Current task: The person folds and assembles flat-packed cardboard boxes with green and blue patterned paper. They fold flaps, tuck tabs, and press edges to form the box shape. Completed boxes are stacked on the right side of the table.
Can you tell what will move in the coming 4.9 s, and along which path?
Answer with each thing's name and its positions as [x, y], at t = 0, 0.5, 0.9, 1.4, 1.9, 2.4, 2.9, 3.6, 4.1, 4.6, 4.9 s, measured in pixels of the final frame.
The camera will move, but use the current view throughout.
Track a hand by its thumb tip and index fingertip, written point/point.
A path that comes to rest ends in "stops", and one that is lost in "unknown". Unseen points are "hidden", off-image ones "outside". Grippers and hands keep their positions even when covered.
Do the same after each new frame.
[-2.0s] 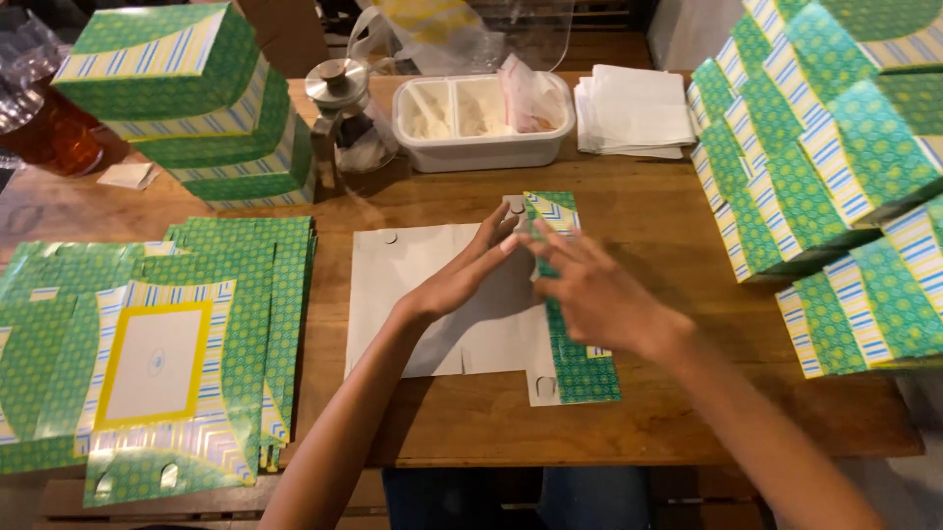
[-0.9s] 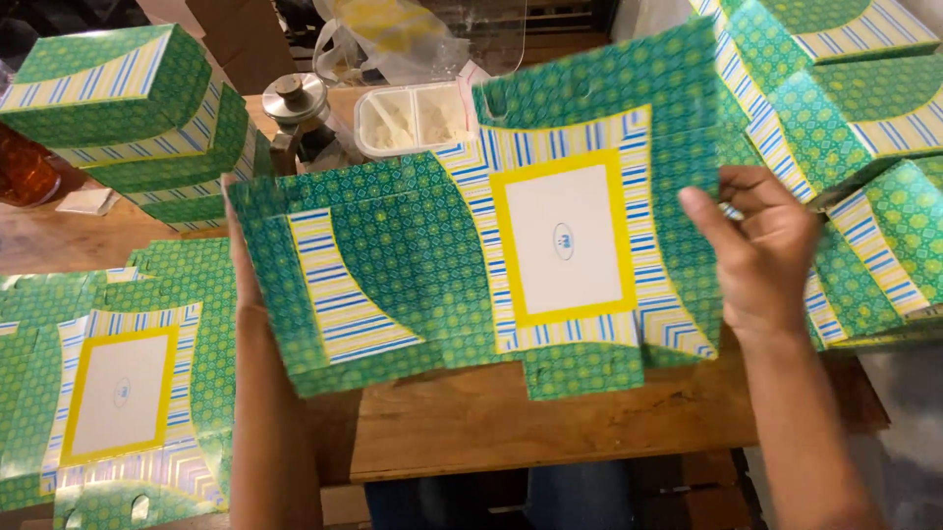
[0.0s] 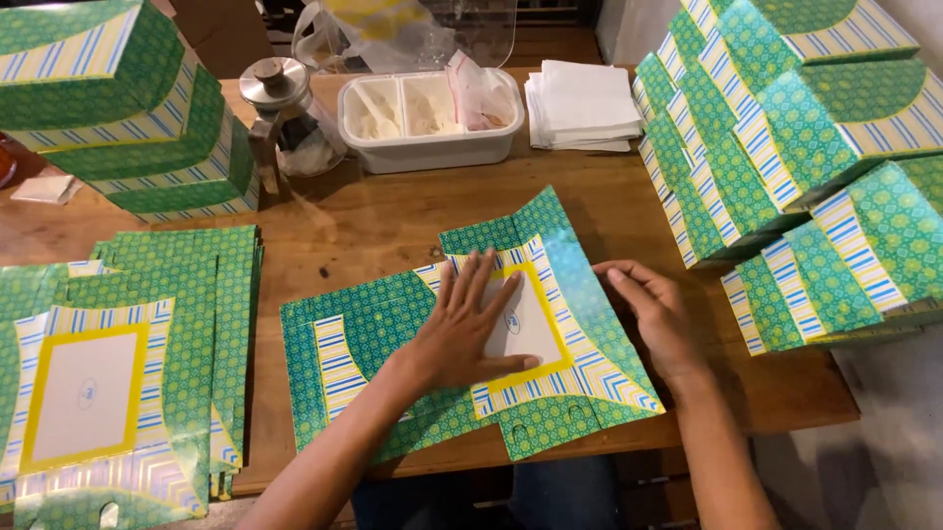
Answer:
green patterned flat cardboard box blank: [460, 344] [443, 339] [436, 339] [438, 327] [452, 318] stops
left hand: [541, 365]/[519, 276] [520, 389]/[487, 247] [515, 357]/[502, 280] [520, 362]/[503, 285] [539, 351]/[530, 275] [539, 352]/[529, 275] stops
right hand: [606, 272]/[588, 265] [541, 360]/[531, 324] [538, 358]/[526, 327] [544, 347]/[532, 308] [547, 350]/[539, 304] [556, 404]/[552, 344] [534, 289]/[532, 243] [542, 324]/[542, 276] [560, 431]/[563, 365] [545, 319]/[540, 274] [545, 245]/[544, 206]

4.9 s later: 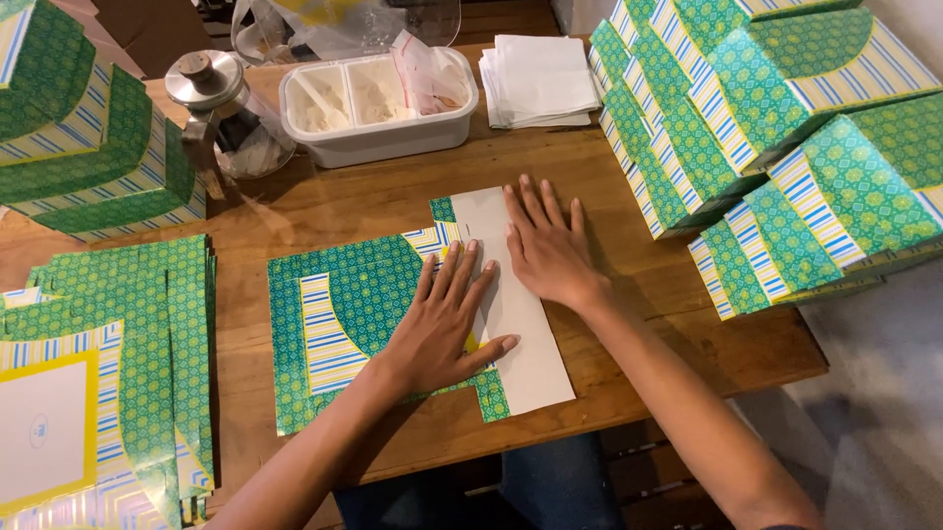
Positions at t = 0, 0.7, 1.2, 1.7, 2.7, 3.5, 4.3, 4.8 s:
green patterned flat cardboard box blank: [417, 318] [418, 318] [417, 318] [419, 316] [418, 312] [429, 258] [443, 240] [449, 272]
left hand: [516, 345]/[495, 268] [515, 343]/[493, 264] [513, 342]/[494, 262] [517, 344]/[495, 267] [478, 286]/[429, 213] [202, 184]/[279, 174] [359, 212]/[351, 166] [378, 228]/[362, 177]
right hand: [511, 229]/[507, 189] [535, 346]/[521, 292] [546, 404]/[532, 346] [505, 250]/[499, 206] [532, 317]/[482, 318] [629, 190]/[653, 195] [528, 344]/[532, 330] [539, 410]/[530, 388]

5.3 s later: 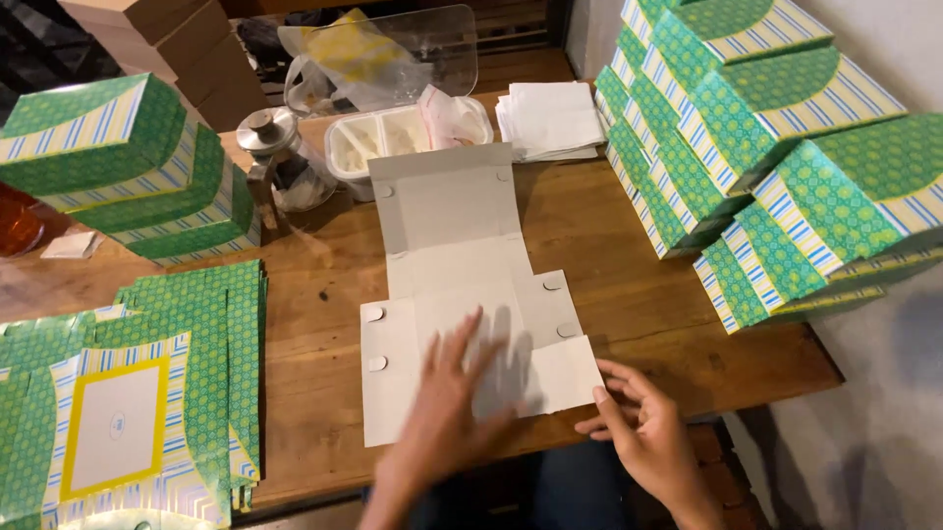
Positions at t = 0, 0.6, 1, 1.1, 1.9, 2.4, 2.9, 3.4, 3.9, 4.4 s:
green patterned flat cardboard box blank: [466, 291] [456, 293] [451, 294] [452, 295] [452, 299] [465, 304] [466, 304] [466, 314] stops
left hand: [521, 403]/[502, 329] [535, 439]/[497, 348] [540, 440]/[511, 364] [541, 442]/[513, 365] [546, 449]/[518, 365] [555, 464]/[527, 382] [549, 465]/[532, 386] [537, 453]/[526, 381] [540, 459]/[527, 382] [546, 461]/[529, 384]
right hand: [596, 396]/[592, 366] [525, 417]/[512, 391] [534, 447]/[524, 397] [534, 450]/[526, 396] [513, 396]/[514, 339] [552, 458]/[544, 397] [525, 410]/[528, 352] [524, 429]/[523, 368] [537, 469]/[533, 406] [521, 402]/[524, 343]

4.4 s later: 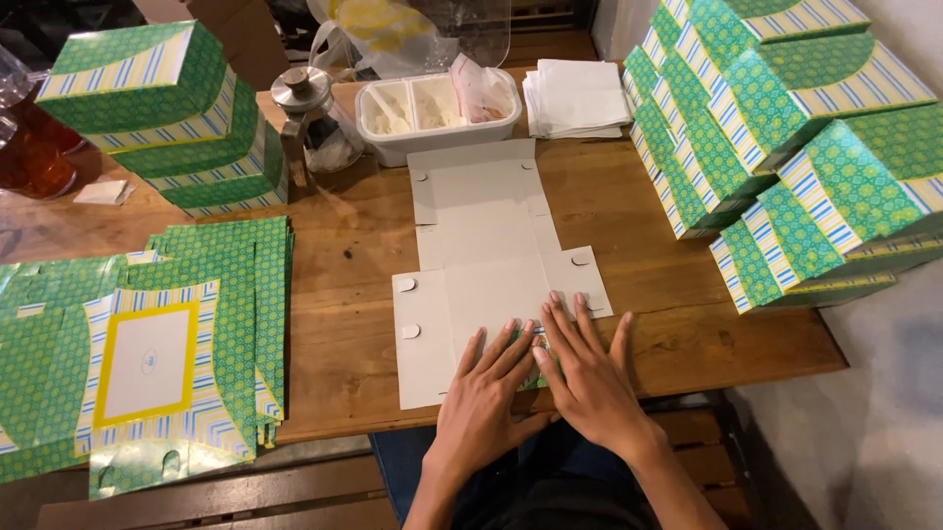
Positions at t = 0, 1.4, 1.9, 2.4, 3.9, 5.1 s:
left hand: [557, 410]/[545, 337] [550, 407]/[544, 337] [554, 410]/[543, 337] [548, 414]/[542, 331] [495, 404]/[488, 358] [465, 366]/[459, 336]
right hand: [536, 353]/[541, 301] [544, 388]/[548, 332] [533, 352]/[540, 298] [546, 411]/[541, 363] [497, 365]/[492, 317] [490, 371]/[489, 319]

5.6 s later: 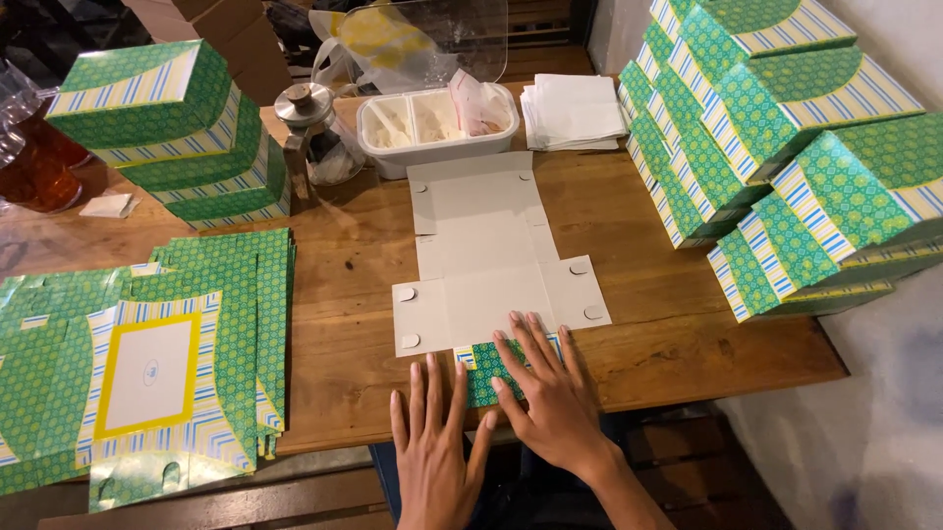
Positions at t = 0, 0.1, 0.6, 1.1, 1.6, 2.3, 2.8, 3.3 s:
left hand: [493, 418]/[460, 362] [497, 431]/[462, 375] [505, 433]/[464, 377] [498, 376]/[458, 326] [503, 419]/[460, 362] [501, 417]/[464, 361] [499, 392]/[460, 340] [511, 444]/[466, 387]

